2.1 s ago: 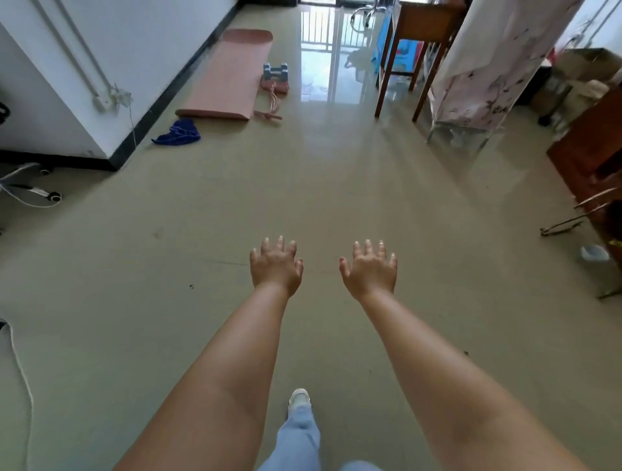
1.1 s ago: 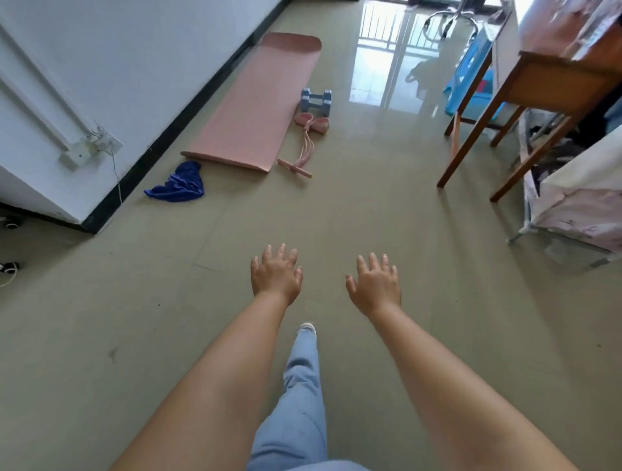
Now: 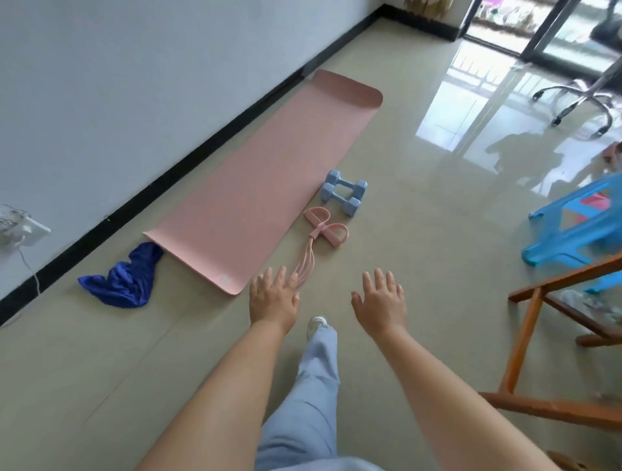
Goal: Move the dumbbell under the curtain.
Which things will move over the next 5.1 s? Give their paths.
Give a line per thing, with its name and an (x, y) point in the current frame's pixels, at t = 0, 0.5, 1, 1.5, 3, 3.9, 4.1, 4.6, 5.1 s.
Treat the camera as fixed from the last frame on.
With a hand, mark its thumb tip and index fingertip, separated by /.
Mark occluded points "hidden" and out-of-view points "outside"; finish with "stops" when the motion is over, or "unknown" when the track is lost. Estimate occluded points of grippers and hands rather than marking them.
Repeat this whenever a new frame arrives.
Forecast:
light blue dumbbell: (339, 198) (339, 198) (339, 198) (339, 198) (378, 122) (449, 26) (446, 8) outside outside
light blue dumbbell: (346, 184) (346, 184) (346, 184) (346, 184) (413, 100) (509, 24) (503, 6) outside outside
left hand: (296, 290)/(293, 267) (347, 145)/(341, 137) (356, 123)/(347, 124) (343, 153)/(338, 159) (381, 115)/(374, 121) (455, 22)/(451, 27) (454, 4)/(448, 9) outside outside
right hand: (355, 289)/(366, 267) (395, 136)/(402, 128) (385, 102)/(384, 99) (361, 142)/(359, 142) (410, 104)/(411, 97) (505, 27)/(506, 20) (501, 10)/(502, 3) outside outside

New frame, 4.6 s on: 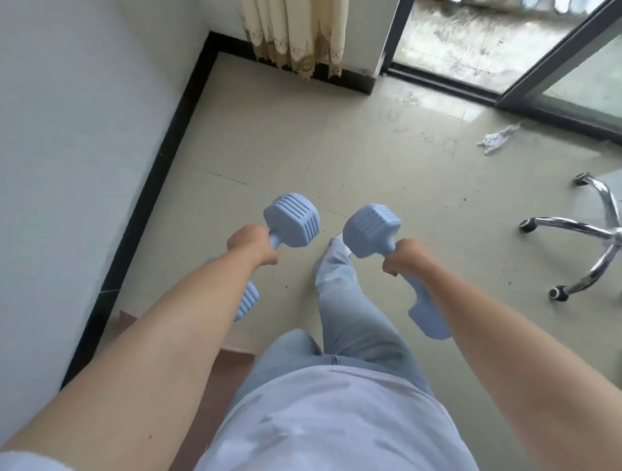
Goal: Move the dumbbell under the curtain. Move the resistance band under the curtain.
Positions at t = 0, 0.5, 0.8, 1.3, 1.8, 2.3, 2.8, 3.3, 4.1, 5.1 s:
light blue dumbbell: (262, 251) (269, 93) (284, 85) (300, 120) (306, 118) (306, 119) (324, 112) (331, 110) (333, 106) (333, 106)
light blue dumbbell: (403, 267) (387, 96) (365, 94) (351, 109) (345, 93) (341, 89) stops
left hand: (268, 255)/(263, 252) (277, 95)/(274, 94) (286, 84)/(289, 86) (303, 120)/(306, 118) (306, 116)/(310, 115) (305, 117)/(307, 117) (321, 112)/(326, 109) (328, 109)/(333, 106) (334, 103)/(340, 95) (274, 195)/(254, 197)
right hand: (398, 271)/(399, 266) (381, 104)/(381, 96) (359, 101)/(358, 94) (347, 112)/(346, 112) (338, 97)/(339, 93) (339, 92)/(336, 86) (364, 99)/(364, 91) (368, 106)/(363, 89) (363, 100)/(364, 86) (285, 145)/(272, 134)

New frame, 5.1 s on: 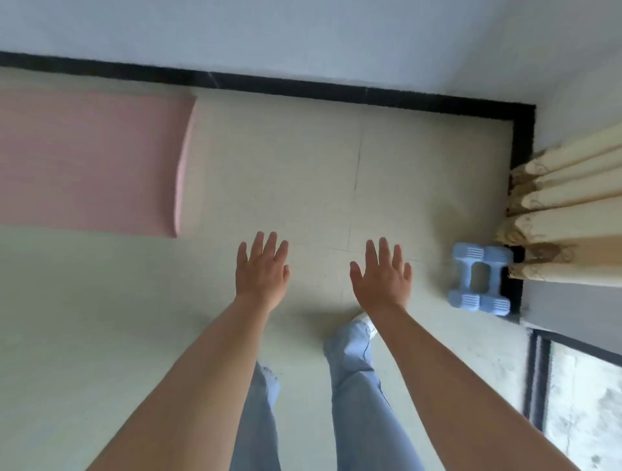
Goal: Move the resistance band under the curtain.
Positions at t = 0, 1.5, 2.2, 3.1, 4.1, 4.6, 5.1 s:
left hand: (286, 261)/(283, 234) outside outside outside outside outside outside
right hand: (354, 261)/(370, 237) outside outside outside outside outside outside

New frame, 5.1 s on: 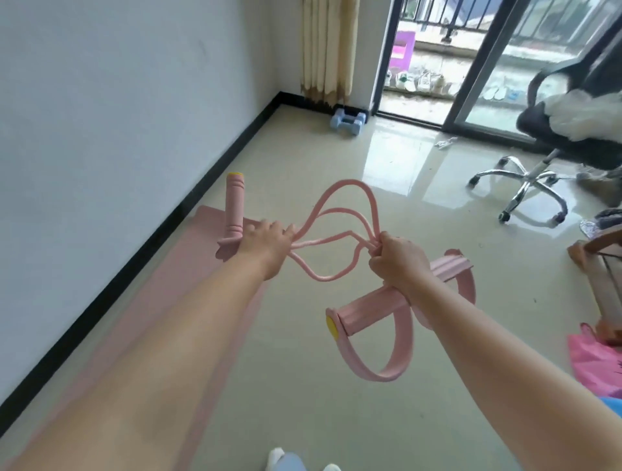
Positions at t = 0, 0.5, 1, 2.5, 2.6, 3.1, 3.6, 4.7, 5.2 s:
pink pedal resistance band: (337, 236) (384, 122) (376, 53) (318, 103) (316, 115) (317, 141) (323, 141) (321, 130) (321, 132)
left hand: (272, 246)/(291, 219) (332, 95)/(348, 92) (345, 30)/(352, 31) (309, 82)/(309, 87) (309, 95)/(310, 101) (311, 121)/(307, 123) (318, 117)/(315, 119) (315, 112)/(316, 117) (312, 125)/(309, 124)
right hand: (379, 244)/(376, 241) (425, 132)/(427, 131) (399, 51)/(401, 50) (332, 92)/(334, 91) (329, 105)/(331, 104) (330, 133)/(331, 130) (331, 135)/(335, 135) (323, 115)/(326, 118) (322, 121)/(325, 121)

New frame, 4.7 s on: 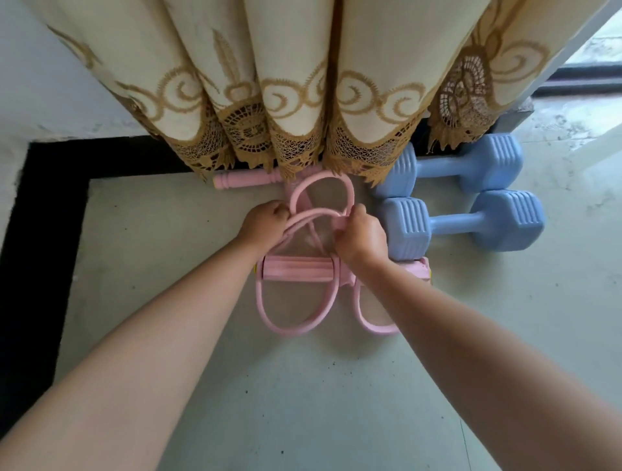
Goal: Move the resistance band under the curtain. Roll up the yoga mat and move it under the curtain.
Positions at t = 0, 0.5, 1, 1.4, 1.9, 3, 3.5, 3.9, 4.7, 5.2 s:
pink pedal resistance band: (321, 238) (318, 241) (325, 239) (319, 243) (311, 254) stops
left hand: (283, 204)/(293, 217) (299, 284)/(274, 262) (304, 279)/(289, 238) (285, 288)/(294, 267) (275, 281)/(269, 214) unknown
right hand: (339, 222)/(350, 218) (336, 242)/(344, 224) (356, 256)/(352, 240) (365, 259)/(362, 243) (363, 297)/(363, 231) unknown

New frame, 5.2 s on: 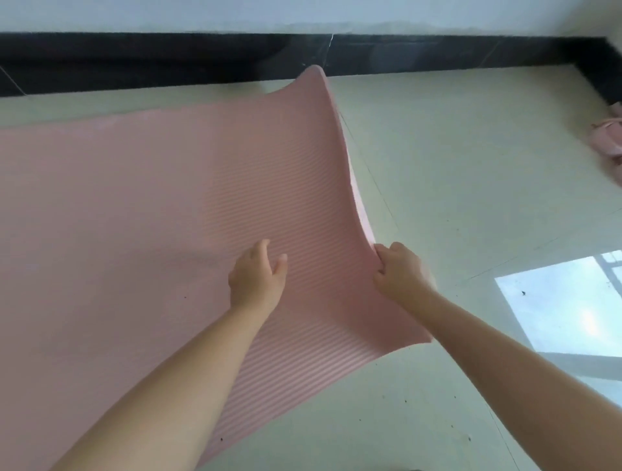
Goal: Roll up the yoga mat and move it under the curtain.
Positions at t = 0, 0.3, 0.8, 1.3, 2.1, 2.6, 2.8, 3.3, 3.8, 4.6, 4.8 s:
pink yoga mat: (175, 253) (190, 245) (223, 240) (241, 235) (183, 257) (163, 270) (168, 272) (156, 282) (111, 288) (3, 321) outside
left hand: (279, 251)/(265, 235) (268, 226)/(274, 216) (307, 242)/(288, 221) (304, 241)/(297, 247) (206, 269)/(215, 265) (206, 291)/(196, 274) (200, 290)/(187, 270) (178, 300)/(183, 289) (98, 298)/(107, 291) (59, 343)/(19, 343) (30, 352)/(3, 340)
right hand: (384, 270)/(381, 263) (325, 313)/(327, 278) (347, 274)/(349, 256) (330, 286)/(329, 277) (265, 301)/(258, 277) (248, 303)/(255, 271) (242, 304)/(253, 280) (217, 303)/(226, 289) (204, 308)/(175, 300) (93, 357)/(105, 362) (94, 380)/(79, 366)

